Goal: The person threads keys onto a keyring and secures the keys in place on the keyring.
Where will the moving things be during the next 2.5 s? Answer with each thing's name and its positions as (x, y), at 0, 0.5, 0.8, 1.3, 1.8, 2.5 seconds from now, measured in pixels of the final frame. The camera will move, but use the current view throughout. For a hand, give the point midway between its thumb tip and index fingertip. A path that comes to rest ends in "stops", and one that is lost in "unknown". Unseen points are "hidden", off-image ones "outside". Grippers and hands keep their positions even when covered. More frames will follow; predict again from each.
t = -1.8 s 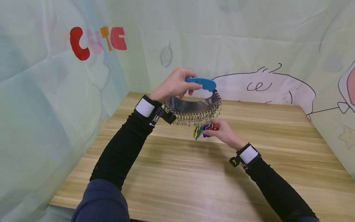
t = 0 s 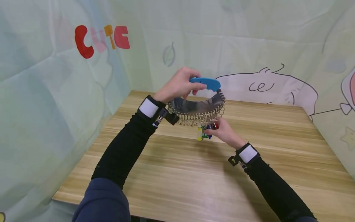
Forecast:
right hand: (197, 127) (195, 128) (197, 128) (203, 125) (205, 125) (196, 130)

